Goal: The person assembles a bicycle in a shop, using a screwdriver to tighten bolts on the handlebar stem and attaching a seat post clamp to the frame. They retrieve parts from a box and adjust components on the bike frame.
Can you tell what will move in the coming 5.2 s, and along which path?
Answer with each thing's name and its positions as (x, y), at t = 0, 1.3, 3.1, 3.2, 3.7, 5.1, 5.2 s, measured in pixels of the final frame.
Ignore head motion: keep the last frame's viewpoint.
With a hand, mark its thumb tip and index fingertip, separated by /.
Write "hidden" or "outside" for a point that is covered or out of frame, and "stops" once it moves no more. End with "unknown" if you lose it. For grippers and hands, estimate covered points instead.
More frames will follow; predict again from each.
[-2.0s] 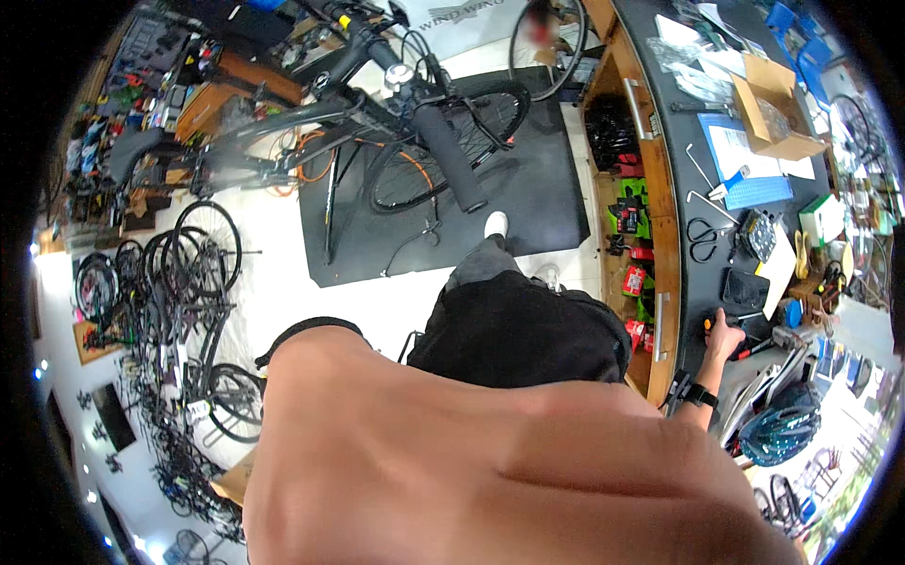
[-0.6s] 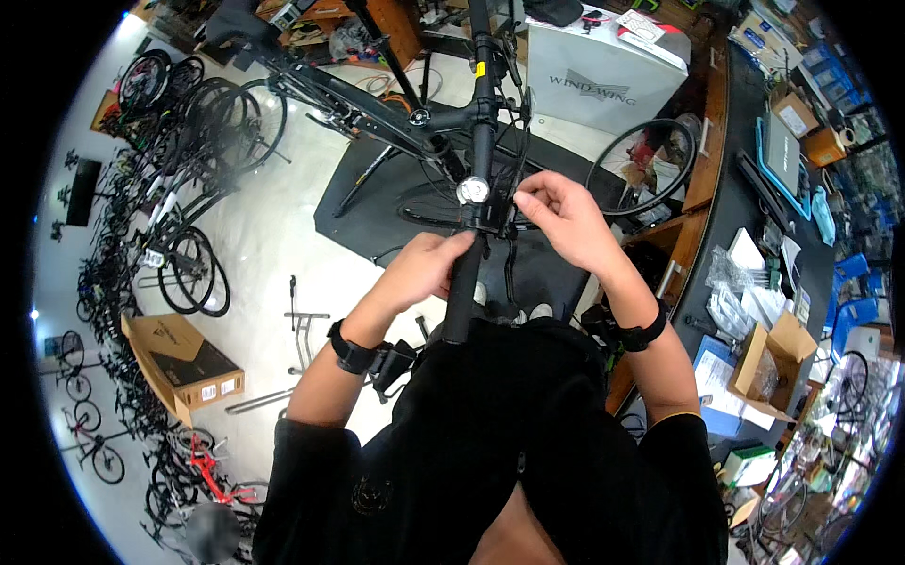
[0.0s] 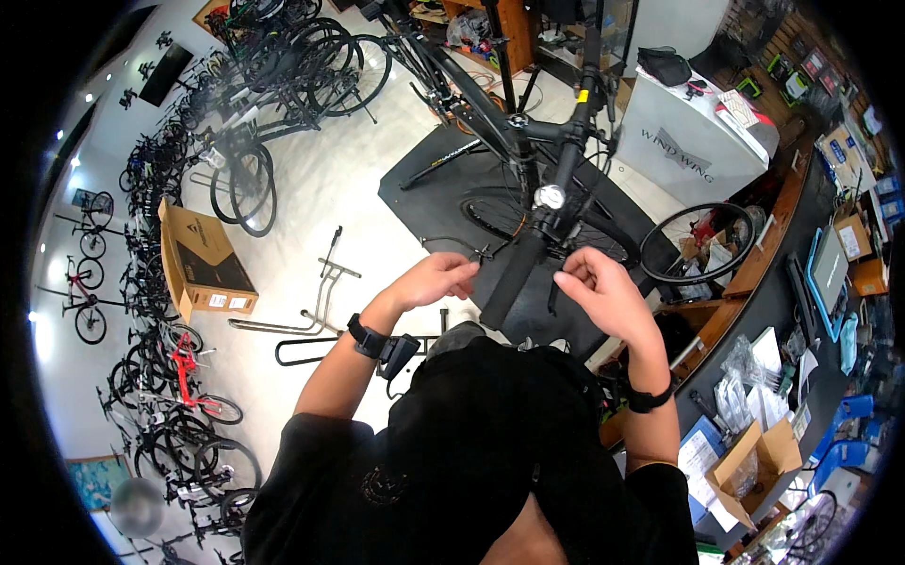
black bicycle: (484, 120) (484, 116) (503, 120) (504, 123) (651, 302) stops
black and orange screwdriver: hidden hidden (556, 539) (556, 539) (556, 539) (512, 516) (513, 516)
left hand: (476, 263)/(473, 281) (347, 264)/(346, 265) (397, 182)/(400, 184) (419, 198)/(420, 200) (502, 270)/(504, 270) (747, 472)/(750, 468) (749, 471)/(750, 471)
right hand: (560, 279)/(571, 277) (529, 307)/(553, 324) (450, 274)/(499, 302) (447, 300)/(501, 322) (535, 477)/(551, 495) (471, 493)/(470, 500) (472, 491)/(473, 499)

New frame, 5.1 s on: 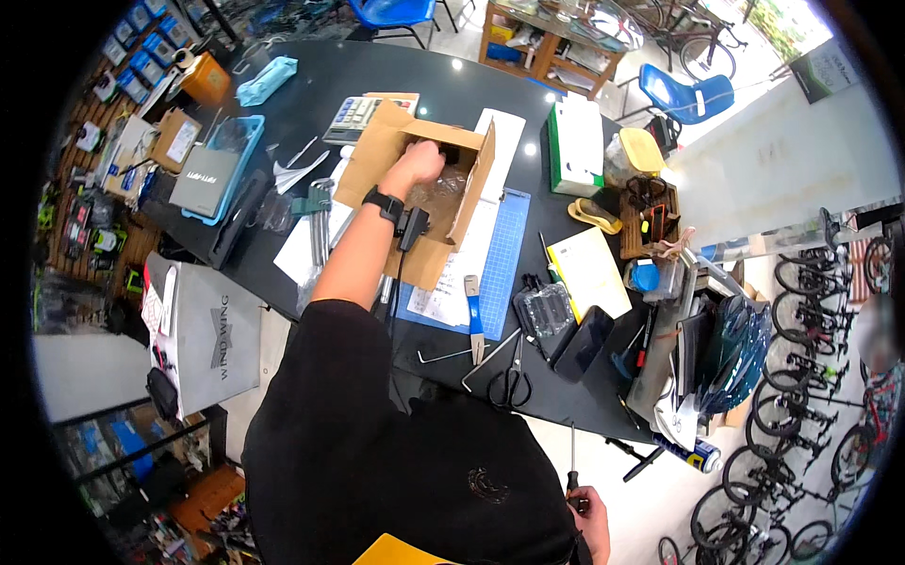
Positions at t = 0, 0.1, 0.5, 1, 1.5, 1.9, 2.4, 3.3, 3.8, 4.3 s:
black and orange screwdriver: (573, 470) (571, 472) (572, 459) (588, 447) (605, 400) (606, 364) (594, 352) (583, 360) (583, 356) (589, 368)
red reflector with black clamp: hidden hidden (382, 154) (424, 291) (568, 430) (562, 404) (546, 403) (533, 409) (536, 410) (538, 419)
small clear plastic bag: (443, 194) (443, 194) (443, 194) (443, 194) (443, 194) (443, 194) (440, 200) (411, 162) (429, 189) (429, 189)
left hand: (439, 156)/(436, 148) (437, 153)/(438, 145) (393, 165)/(392, 152) (427, 314)/(435, 284) (545, 452)/(566, 414) (433, 215)/(423, 197) (401, 214)/(405, 203) (407, 159)/(408, 152) (400, 209)/(399, 209) (399, 209)/(398, 210)
right hand: (565, 503)/(573, 497) (561, 506)/(570, 500) (571, 498)/(577, 488) (605, 465)/(612, 454) (579, 427)/(584, 410) (581, 393)/(583, 381) (566, 387)/(572, 378) (553, 397)/(561, 387) (554, 396)/(563, 388) (558, 406)/(567, 395)

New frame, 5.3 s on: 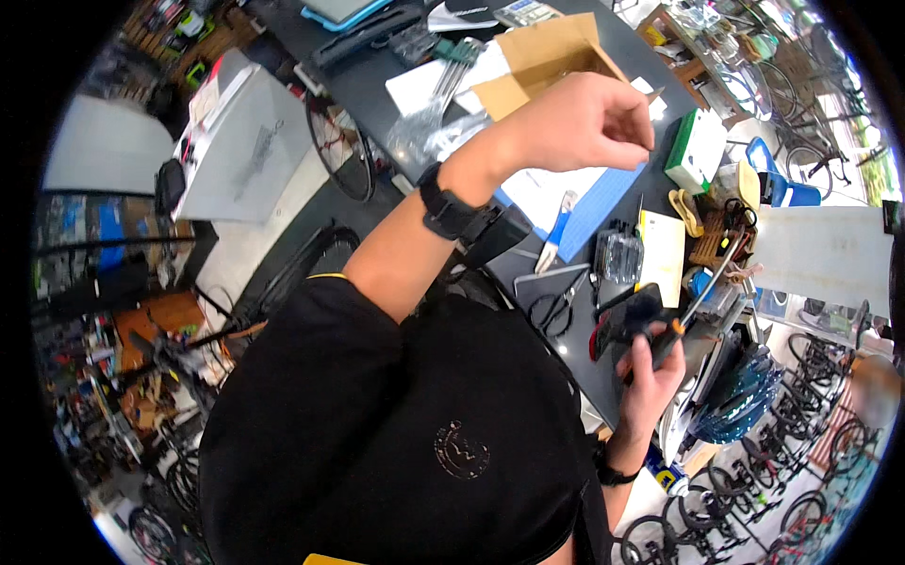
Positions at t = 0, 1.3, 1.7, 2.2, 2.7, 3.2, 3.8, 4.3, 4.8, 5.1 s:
black and orange screwdriver: (686, 318) (349, 474) (344, 531) (295, 533) (250, 539) (215, 517) (189, 485) (202, 501) (277, 528) (373, 541)
red reflector with black clamp: (608, 332) (368, 490) (350, 514) (315, 518) (274, 535) (213, 512) (169, 466) (208, 496) (271, 515) (371, 522)
black rubber shim strip: hidden hidden hidden hidden hidden hidden hidden hidden (263, 519) (294, 479)
left hand: (642, 156)/(642, 147) (355, 503)/(364, 497) (345, 517)/(352, 515) (294, 520)/(305, 518) (257, 536)/(266, 533) (209, 514)/(205, 509) (161, 470)/(162, 467) (203, 503)/(203, 496) (260, 523)/(265, 516) (285, 483)/(288, 476)
right hand: (636, 338)/(648, 328) (366, 455)/(374, 454) (354, 528)/(336, 527) (303, 529)/(296, 525) (260, 543)/(257, 537) (216, 513)/(210, 512) (205, 483)/(203, 482) (205, 509)/(208, 504) (275, 531)/(281, 529) (361, 533)/(367, 534)

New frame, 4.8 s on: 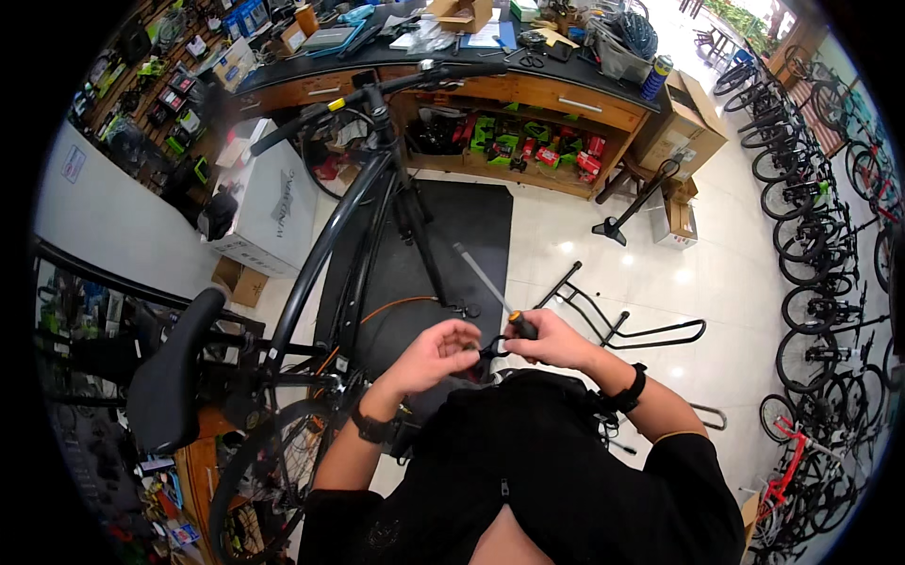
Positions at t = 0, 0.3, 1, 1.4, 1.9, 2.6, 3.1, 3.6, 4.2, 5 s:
black bicycle: (332, 254) (332, 254) (332, 254) (332, 254) (332, 254) (332, 254) (352, 259) (344, 272) (339, 282) (386, 273)
black and orange screwdriver: (505, 304) (606, 215) (582, 66) (574, 64) (589, 71) (593, 67) hidden hidden hidden hidden
red reflector with black clamp: (484, 360) (590, 239) (591, 82) (577, 77) (575, 78) hidden hidden hidden hidden hidden
black rubber shim strip: (475, 349) (481, 289) hidden hidden hidden hidden hidden hidden hidden hidden
left hand: (473, 357)/(476, 338) (474, 302)/(472, 299) (465, 290)/(463, 296) (478, 306)/(476, 305) (517, 218)/(512, 219) (549, 265)/(545, 276) (612, 271)/(610, 276) (596, 291)/(596, 293) (261, 404)/(244, 424) (262, 382)/(249, 379)
right hand: (507, 347)/(512, 344) (594, 243)/(599, 243) (591, 81)/(594, 79) (583, 78)/(585, 72) (590, 85)/(596, 80) (558, 55)/(559, 54) (489, 82)/(484, 82) (469, 89)/(467, 89) (511, 103)/(518, 95) (304, 356)/(286, 356)

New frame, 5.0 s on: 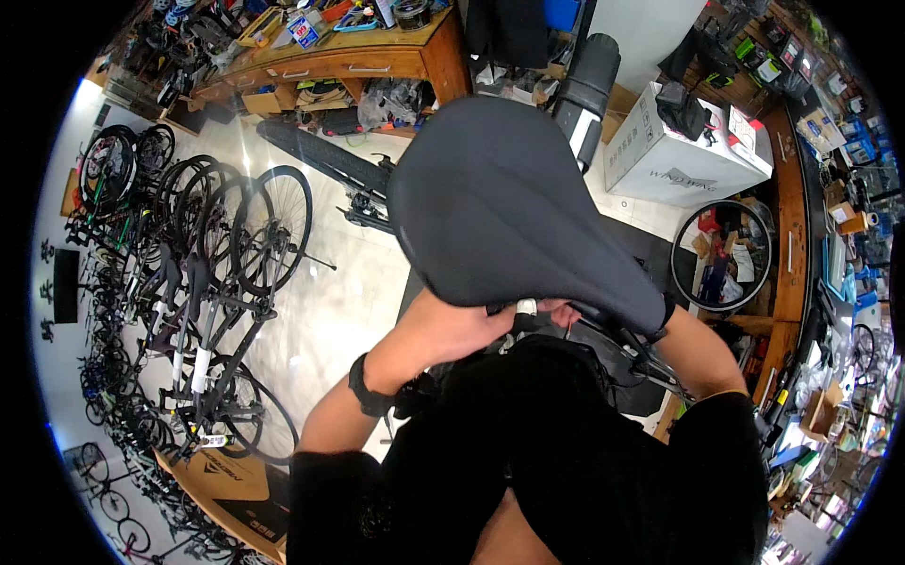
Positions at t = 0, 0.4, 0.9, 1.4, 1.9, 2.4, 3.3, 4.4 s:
black bicycle: (608, 339) (601, 331) (593, 317) (589, 313) (583, 315) (599, 324) (598, 320) (562, 201)
left hand: (521, 311)/(523, 274) (514, 298)/(525, 269) (516, 305)/(486, 266) (517, 289)/(500, 267) (509, 285)/(505, 259) (544, 321)/(516, 265) (532, 314)/(515, 257) (590, 275)/(525, 198)
right hand: (540, 291)/(539, 251) (561, 292)/(560, 269) (565, 295)/(567, 282) (563, 304)/(576, 300) (578, 311)/(589, 314) (581, 318)/(591, 321) (585, 294)/(604, 295) (604, 272)/(611, 267)

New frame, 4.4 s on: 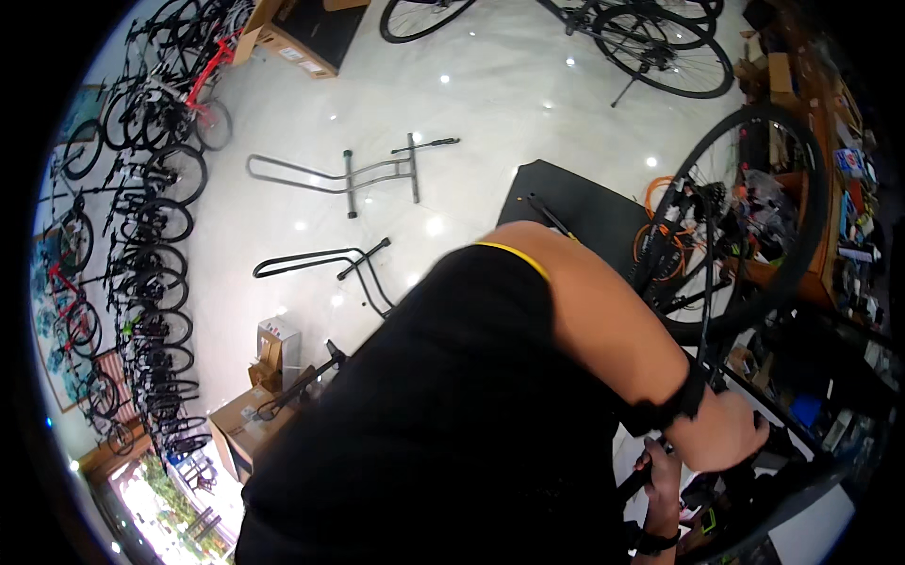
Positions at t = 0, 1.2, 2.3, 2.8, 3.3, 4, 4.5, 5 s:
black bicycle: (700, 395) (587, 422) (603, 463) (581, 474) (581, 474) (581, 474) (581, 474) hidden
small silver hex key: hidden hidden outside hidden hidden outside outside (316, 532)
left hand: (690, 460)/(756, 415) (699, 420)/(695, 406) (754, 375)/(746, 360) (646, 284)/(698, 269) (366, 206)/(373, 205) (475, 360)/(493, 359) (426, 511)/(431, 513) outside
right hand: (650, 440)/(653, 445) (642, 419)/(636, 428) (448, 465)/(448, 465) (408, 543)/(409, 544) (409, 551)/(413, 555) (375, 553)/(376, 552) (347, 532)/(346, 530) (314, 507)/(314, 504)

